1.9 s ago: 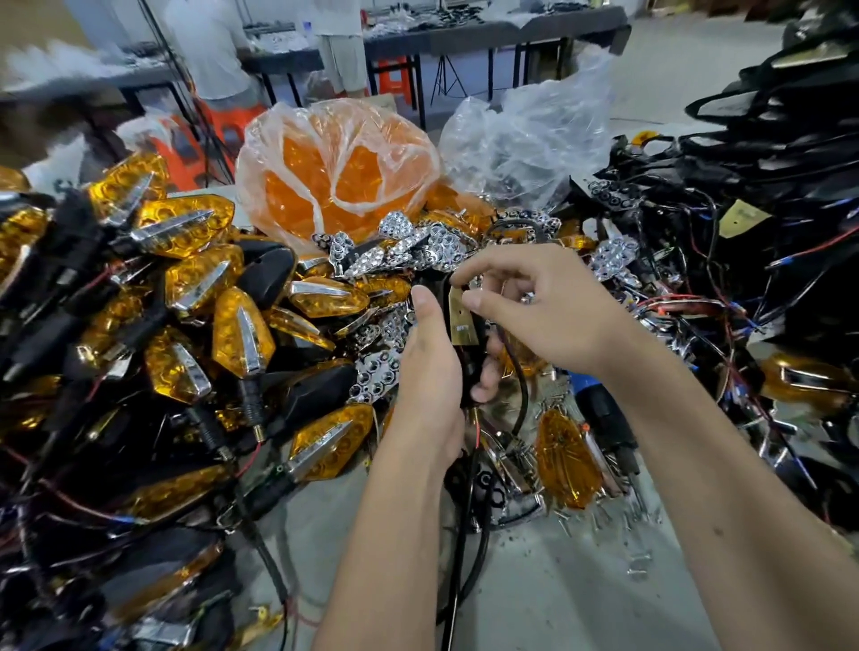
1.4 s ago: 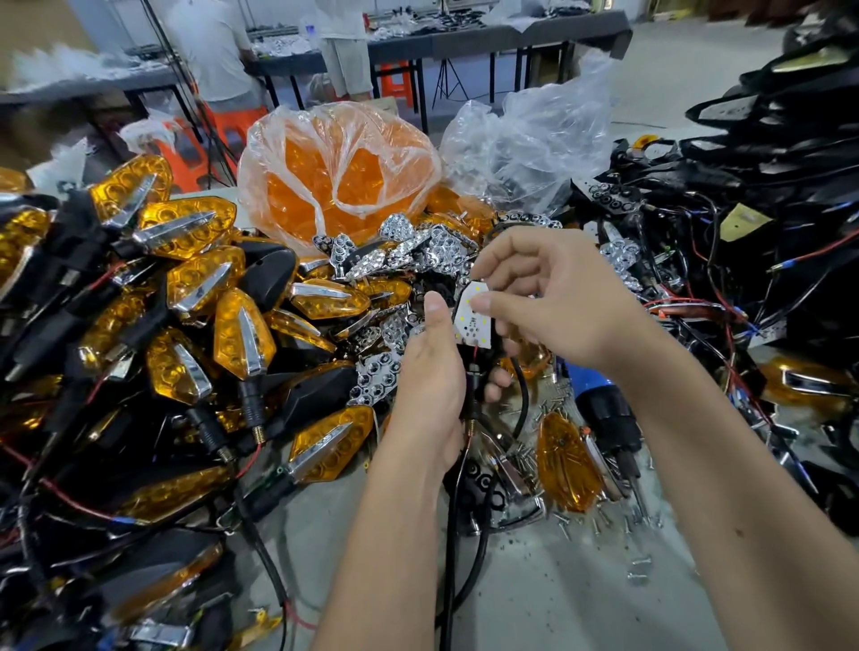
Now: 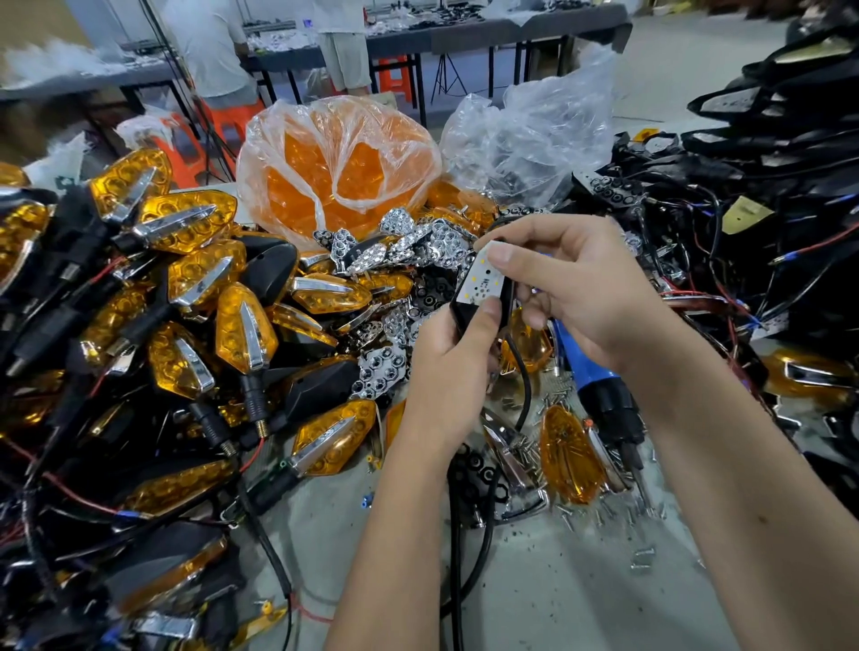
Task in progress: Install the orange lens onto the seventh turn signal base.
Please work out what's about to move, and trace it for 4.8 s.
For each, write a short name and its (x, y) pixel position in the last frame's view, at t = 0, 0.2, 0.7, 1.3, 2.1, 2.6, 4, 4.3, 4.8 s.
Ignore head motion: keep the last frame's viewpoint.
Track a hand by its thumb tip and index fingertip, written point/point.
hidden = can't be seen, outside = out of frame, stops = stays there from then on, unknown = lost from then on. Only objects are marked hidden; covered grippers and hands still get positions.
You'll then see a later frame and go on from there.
black turn signal base with LED board and cable: (482, 293) (486, 293) (483, 291) (492, 294) (495, 340) (499, 336) (439, 329) (362, 321) (346, 323)
left hand: (492, 296)/(499, 326) (500, 297)/(497, 331) (490, 290)/(488, 332) (496, 294)/(502, 334) (487, 321)/(516, 298) (495, 315)/(522, 332) (432, 305)/(454, 318) (356, 305)/(381, 300) (336, 304)/(364, 305)
right hand: (494, 254)/(484, 256) (498, 242)/(486, 258) (490, 252)/(484, 256) (501, 252)/(491, 260) (483, 298)/(475, 308) (488, 303)/(478, 306) (474, 249)/(467, 276) (433, 372)/(390, 332) (404, 395)/(402, 363)

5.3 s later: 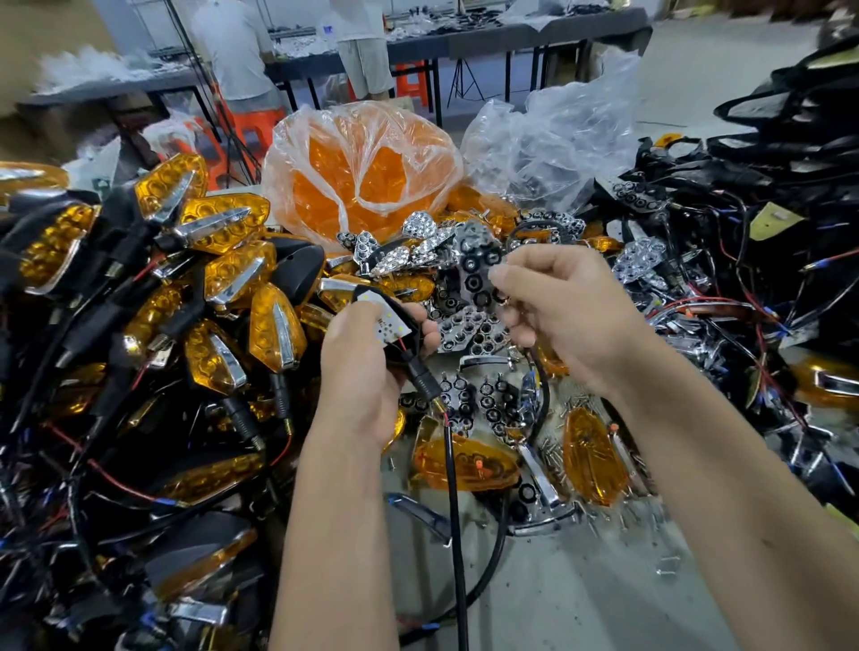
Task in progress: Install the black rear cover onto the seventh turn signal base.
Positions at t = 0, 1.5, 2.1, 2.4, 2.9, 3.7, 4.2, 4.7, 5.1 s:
black turn signal base with LED board and cable: (389, 323) (451, 338) (457, 340) (437, 331) (453, 329) (469, 317) (467, 314) (463, 309) (454, 307)
chrome reflector insert: (476, 264) (439, 318) (448, 323) (425, 319) (441, 313) (457, 304) (459, 304) (454, 299) (444, 300)
left hand: (381, 309)/(419, 314) (425, 302)/(453, 298) (428, 310)/(463, 302) (412, 299)/(453, 286) (425, 295)/(472, 283) (444, 292)/(460, 287) (462, 306)/(455, 283) (452, 290)/(457, 284) (442, 283)/(451, 281)
right hand: (494, 278)/(504, 302) (451, 312)/(458, 322) (453, 330)/(466, 326) (440, 328)/(468, 302) (459, 325)/(451, 329) (472, 314)/(468, 311) (476, 299)/(467, 304) (469, 296)/(458, 298) (458, 297)/(449, 304)

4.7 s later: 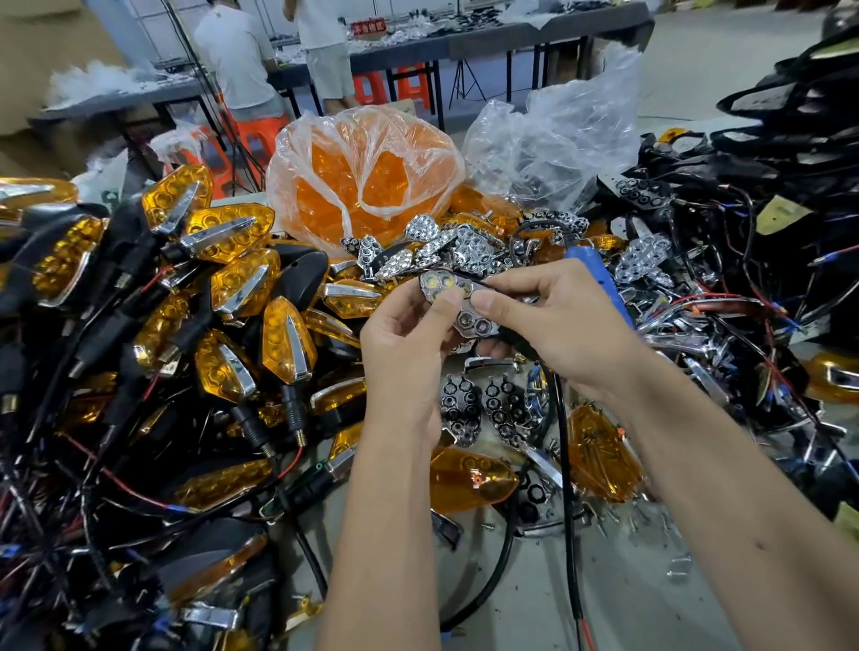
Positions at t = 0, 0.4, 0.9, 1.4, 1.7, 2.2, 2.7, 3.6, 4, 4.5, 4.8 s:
black turn signal base with LED board and cable: (467, 311) (458, 310) (452, 305) (412, 314) (413, 321) (383, 330) (384, 326) (428, 334) (456, 359) (477, 362) (472, 364)
chrome reflector insert: (458, 302) (447, 303) (443, 297) (396, 304) (402, 313) (372, 319) (371, 314) (421, 319) (452, 346) hidden hidden
orange lens with chrome strip: (467, 479) (467, 479) (467, 479) (467, 479) (467, 479) (467, 479) (444, 438) (534, 240) (486, 308) (477, 342) (470, 343)
left hand: (455, 292)/(460, 286) (445, 286)/(454, 283) (438, 273)/(445, 302) (387, 283)/(378, 277) (395, 292)/(422, 290) (369, 298)/(378, 295) (381, 292)/(387, 279) (436, 309)/(429, 280) (474, 343)/(471, 316) (482, 341)/(507, 332) (479, 338)/(513, 326)
right hand: (473, 298)/(461, 301) (461, 300)/(452, 306) (457, 305)/(453, 314) (418, 323)/(426, 341) (426, 340)/(441, 358) (433, 347)/(470, 413) (465, 461)/(493, 438) (534, 221)/(511, 235) (479, 266)/(475, 272) (465, 346)/(463, 297) (464, 331)/(452, 285)

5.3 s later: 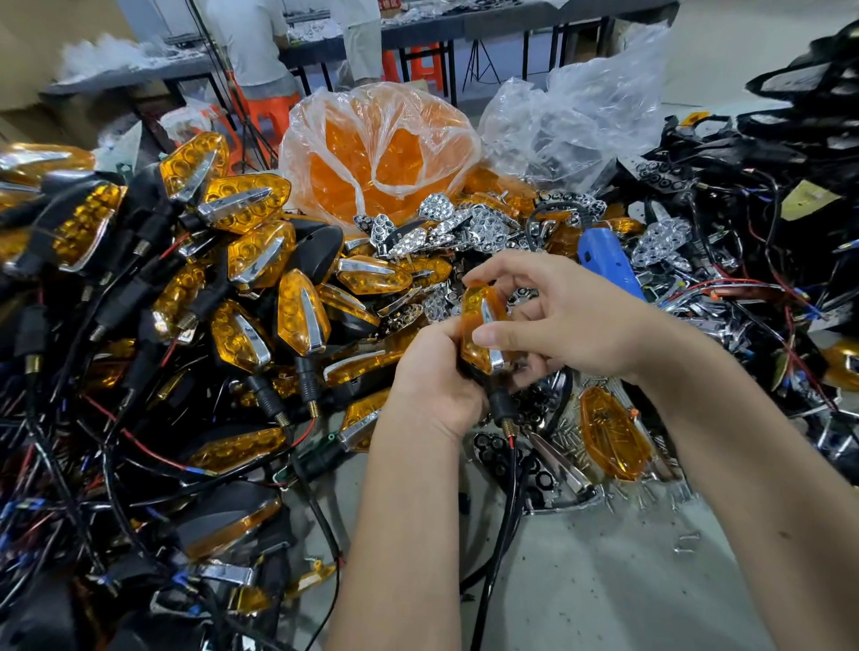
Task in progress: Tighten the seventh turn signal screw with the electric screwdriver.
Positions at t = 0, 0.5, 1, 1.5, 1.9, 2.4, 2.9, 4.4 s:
black turn signal base with LED board and cable: (486, 346) (484, 347) (466, 319) (502, 293) (481, 250) (480, 257) (491, 334) (473, 325)
orange lens with chrome strip: (485, 328) (482, 330) (478, 310) (499, 287) (465, 262) (466, 273) (484, 314) hidden
left hand: (484, 322)/(517, 311) (481, 307)/(526, 304) (423, 250)/(478, 258) (485, 270)/(497, 251) (451, 257)/(461, 229) (438, 245)/(462, 227) (428, 233)/(450, 276) (380, 261)/(456, 308)
right hand: (479, 336)/(467, 286) (475, 332)/(460, 287) (484, 327)/(457, 248) (479, 328)/(490, 228) (472, 271)/(495, 259) (471, 272)/(488, 257) (481, 277)/(473, 338) (484, 319)/(469, 312)

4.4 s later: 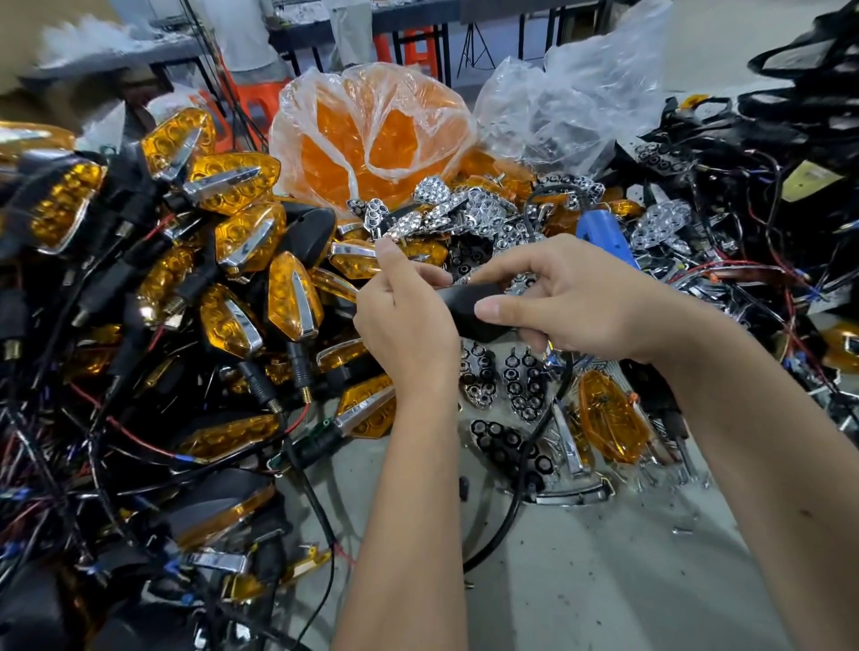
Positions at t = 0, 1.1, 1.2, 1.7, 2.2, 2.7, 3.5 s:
black turn signal base with LED board and cable: (470, 309) (470, 279) (478, 263) (481, 249) (474, 257) (482, 254) (481, 240)
orange lens with chrome strip: hidden hidden hidden hidden (472, 235) (474, 236) (475, 261)
left hand: (374, 242)/(452, 291) (378, 220)/(456, 262) (416, 213)/(466, 237) (459, 230)/(469, 217) (445, 238)/(450, 206) (439, 216)/(471, 251) (443, 247)/(457, 213)
right hand: (481, 301)/(466, 295) (475, 297)/(465, 269) (477, 293)/(479, 249) (468, 285)/(493, 240) (461, 288)/(487, 236) (465, 272)/(486, 236) (490, 263)/(489, 230)

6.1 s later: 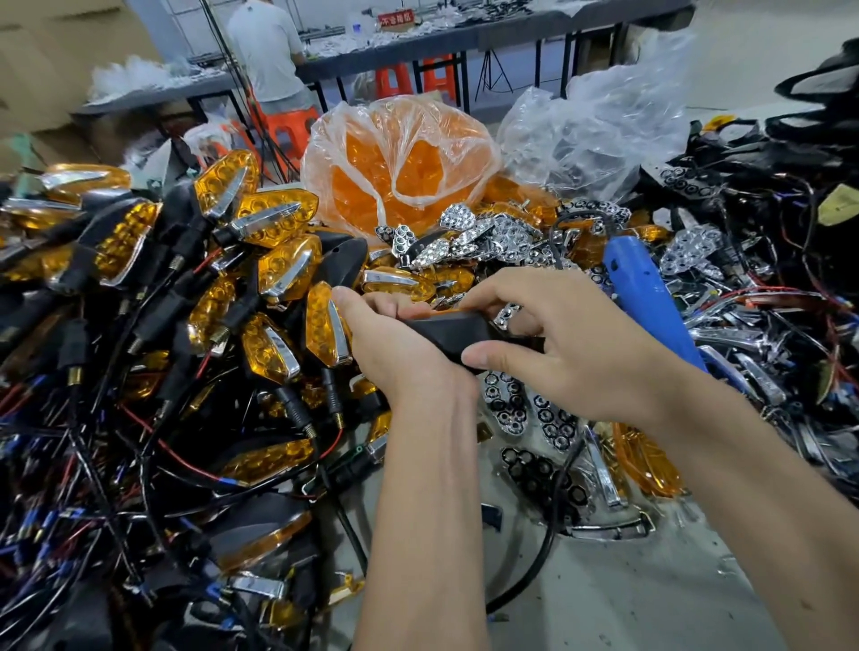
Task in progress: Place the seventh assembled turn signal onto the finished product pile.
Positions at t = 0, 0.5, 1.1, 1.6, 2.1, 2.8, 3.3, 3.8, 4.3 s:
black turn signal base with LED board and cable: (450, 333) (454, 331) (491, 274) (488, 325) (458, 330) (428, 318) (425, 329) (470, 338) (507, 326)
orange lens with chrome strip: (443, 314) (448, 307) (505, 256) hidden hidden hidden hidden hidden (487, 329)
small silver screw: hidden hidden hidden hidden hidden hidden hidden (508, 290) (523, 279)
right hand: (466, 351)/(456, 316) (470, 361)/(482, 319) (482, 312)/(517, 275) (524, 287)/(534, 326) (576, 443)/(573, 454) (476, 446)/(490, 444) (492, 371)/(499, 387) (523, 298)/(514, 290) (535, 281)/(528, 285)

